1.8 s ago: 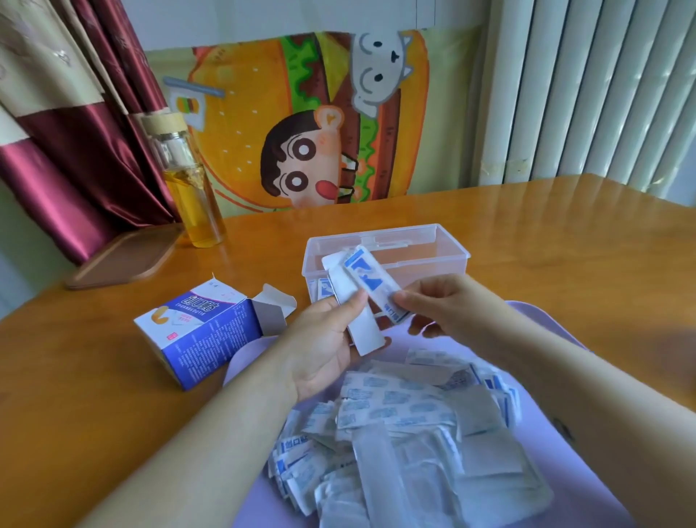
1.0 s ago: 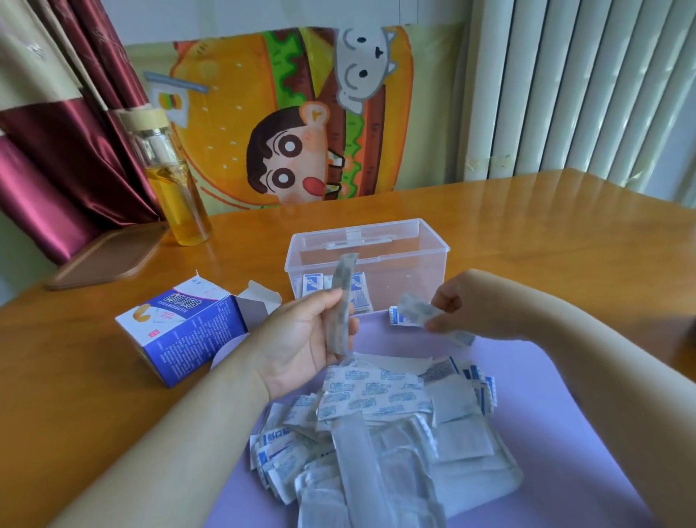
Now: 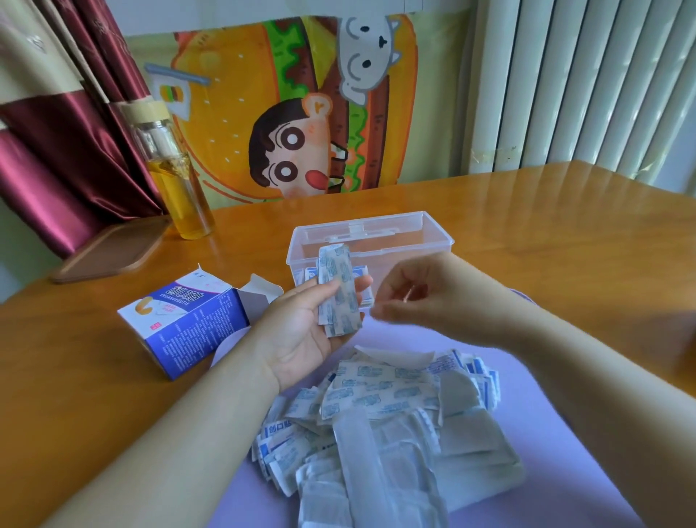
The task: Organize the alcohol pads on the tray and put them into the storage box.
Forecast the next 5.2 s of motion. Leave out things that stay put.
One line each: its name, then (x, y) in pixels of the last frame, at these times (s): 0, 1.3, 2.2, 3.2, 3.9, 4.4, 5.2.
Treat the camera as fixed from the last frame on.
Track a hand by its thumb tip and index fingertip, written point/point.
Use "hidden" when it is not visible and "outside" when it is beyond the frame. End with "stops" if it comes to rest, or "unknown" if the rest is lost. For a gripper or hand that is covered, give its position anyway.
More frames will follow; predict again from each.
stack of pale patterned pad packets: (338, 290) (332, 297) (314, 274) (316, 271) (345, 293) (323, 284) (329, 297)
left hand: (342, 278)/(359, 267) (359, 316)/(363, 312) (358, 287)/(344, 282) (359, 290)/(338, 297) (374, 298)/(371, 294) (346, 272)/(367, 282) (344, 270)/(370, 266)
right hand: (367, 311)/(378, 308) (391, 294)/(392, 309) (391, 296)/(383, 284) (387, 281)/(374, 285) (426, 255)/(412, 263) (428, 267)/(442, 289) (341, 328)/(346, 232)

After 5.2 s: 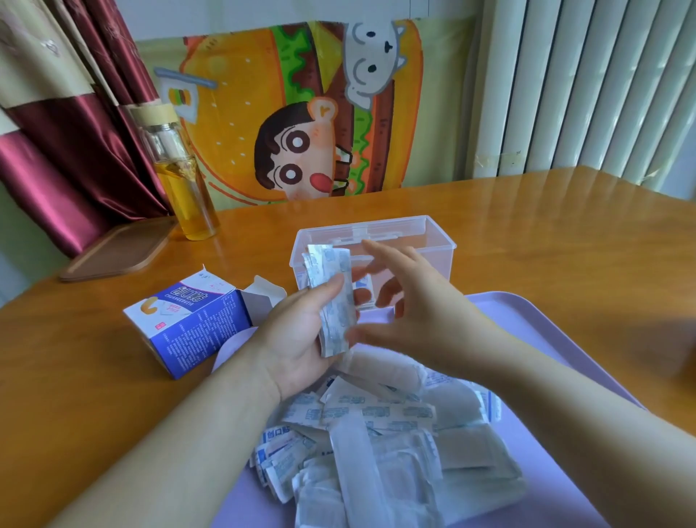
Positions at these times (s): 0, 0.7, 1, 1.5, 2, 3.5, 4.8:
stack of pale patterned pad packets: (332, 299) (365, 305) (367, 277) (335, 186) (381, 248) (385, 287) (385, 287)
left hand: (347, 273)/(372, 270) (392, 313)/(406, 324) (397, 301)/(397, 310) (367, 221)/(364, 216) (335, 249)/(337, 242) (336, 253)/(341, 244) (386, 388)/(399, 345)
right hand: (342, 330)/(349, 235) (342, 372)/(324, 287) (366, 279)/(328, 247) (335, 199)/(331, 195) (386, 242)/(389, 240) (387, 252)/(390, 255) (446, 323)/(439, 320)

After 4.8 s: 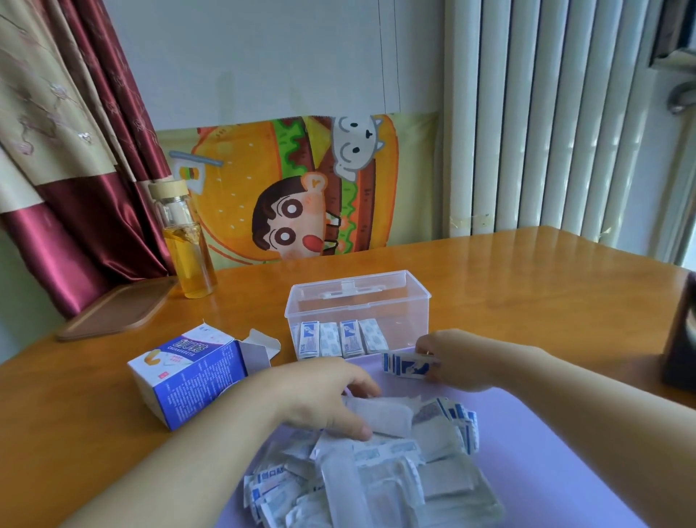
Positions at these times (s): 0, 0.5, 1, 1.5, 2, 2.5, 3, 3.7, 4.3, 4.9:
stack of blue-printed pad packets: (411, 366) (403, 325) (386, 332) (368, 336) (355, 341) (338, 349) (321, 343) (312, 333) (321, 311) (314, 260)
left hand: (374, 428)/(385, 388) (352, 346)/(352, 346) (347, 343)/(344, 346) (348, 322)/(366, 329) (347, 336)/(352, 321) (340, 331)/(353, 326) (330, 319)/(344, 322) (333, 311)/(335, 324) (334, 310)/(346, 312) (319, 268)/(328, 276)
right hand: (427, 366)/(422, 365) (394, 332)/(389, 336) (372, 330)/(357, 337) (355, 346)/(346, 352) (354, 338)/(354, 358) (350, 333)/(347, 352) (313, 330)/(325, 345) (300, 387)/(264, 294) (313, 284)/(295, 253) (309, 253)/(307, 248)

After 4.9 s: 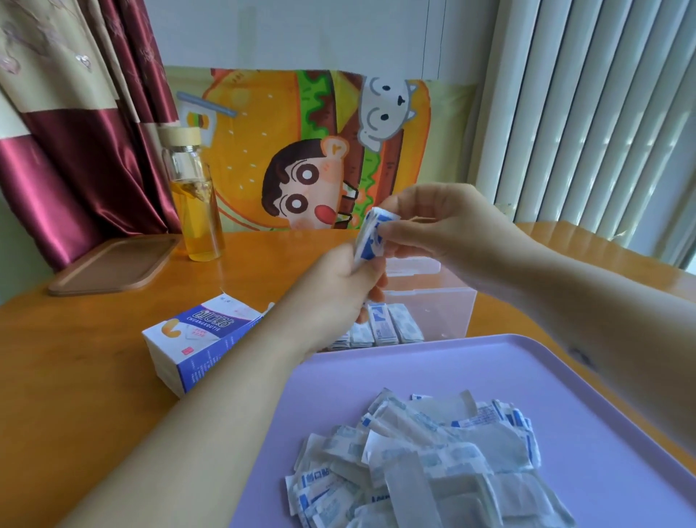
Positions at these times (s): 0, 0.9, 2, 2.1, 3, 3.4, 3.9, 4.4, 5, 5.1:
stack of blue-printed pad packets: (371, 237) (424, 298) (423, 322) stops
stack of pale patterned pad packets: hidden hidden hidden hidden hidden hidden (403, 392) (411, 353) (368, 332) (361, 331)
left hand: (381, 248)/(392, 259) (370, 299)/(372, 280) (373, 304)/(372, 285) (374, 305)/(373, 284) (427, 429)/(424, 390) (422, 438)/(413, 405) (376, 381)/(391, 378) (411, 362)/(404, 365) (377, 343)/(382, 330) (371, 338)/(381, 328)
right hand: (376, 230)/(375, 224) (424, 284)/(430, 287) (423, 300)/(423, 297) (420, 303)/(420, 296) (438, 390)/(425, 376) (463, 357)/(452, 361) (428, 350)/(422, 354) (411, 346)/(412, 337) (434, 417)/(437, 406) (436, 382)/(444, 384)

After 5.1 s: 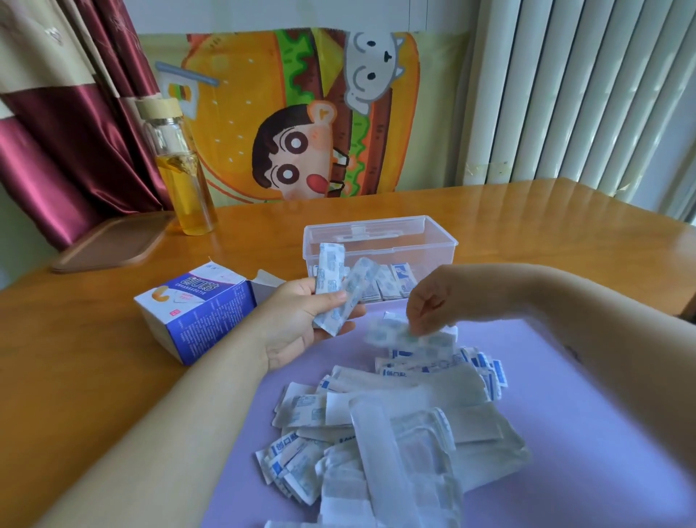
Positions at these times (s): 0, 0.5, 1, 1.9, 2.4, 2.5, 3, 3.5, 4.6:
stack of pale patterned pad packets: (337, 288) (326, 292) (322, 296) (344, 300) (335, 292) (320, 283) (302, 288) (300, 286) (315, 289)
left hand: (347, 295)/(356, 285) (337, 284)/(349, 283) (328, 266)/(360, 276) (374, 293)/(371, 310) (362, 276)/(372, 299) (347, 263)/(353, 289) (324, 260)/(333, 279) (319, 253)/(332, 260) (342, 263)/(347, 265)
right hand: (406, 332)/(412, 332) (413, 338)/(423, 328) (348, 284)/(345, 281) (331, 364)/(303, 271) (354, 245)/(327, 240) (336, 254)/(331, 254) (345, 324)/(359, 323) (317, 321)/(321, 318) (346, 296)/(320, 277)

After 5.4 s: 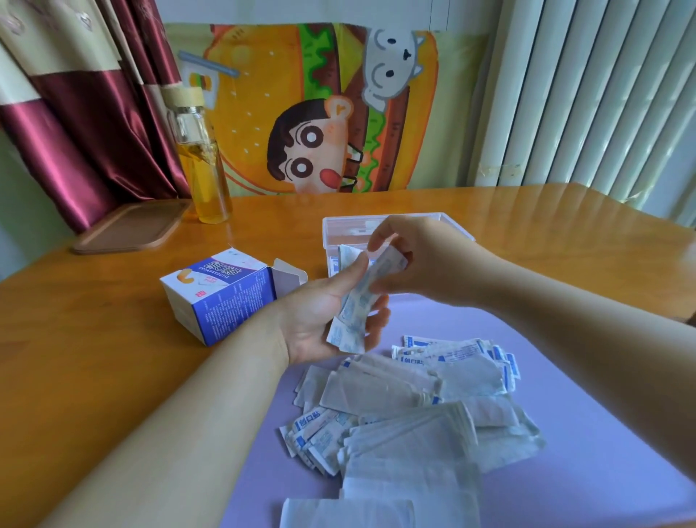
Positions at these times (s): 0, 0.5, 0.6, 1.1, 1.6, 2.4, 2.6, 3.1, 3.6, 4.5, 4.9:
stack of pale patterned pad packets: (353, 302) (352, 287) (355, 276) (351, 253) (355, 179) (365, 262) (365, 271) stops
bunch of large white pad packets: (411, 470) (411, 470) (411, 470) (411, 470) (411, 470) hidden hidden hidden hidden (399, 491) (418, 383)
left hand: (373, 255)/(395, 285) (384, 273)/(386, 276) (387, 272)/(390, 277) (381, 272)/(382, 281) (377, 214)/(376, 221) (350, 237)/(358, 228) (350, 237)/(359, 230) (352, 238)/(360, 229) (348, 236)/(357, 226) (397, 526)/(395, 407) (397, 388)/(393, 366)
right hand: (366, 284)/(365, 249) (348, 356)/(332, 214) (351, 333)/(326, 214) (343, 309)/(313, 237) (351, 202)/(346, 194) (366, 258)/(365, 258) (369, 265)/(373, 267) (363, 269)/(366, 265) (366, 219)/(373, 218) (410, 510)/(383, 423) (415, 386)/(434, 373)

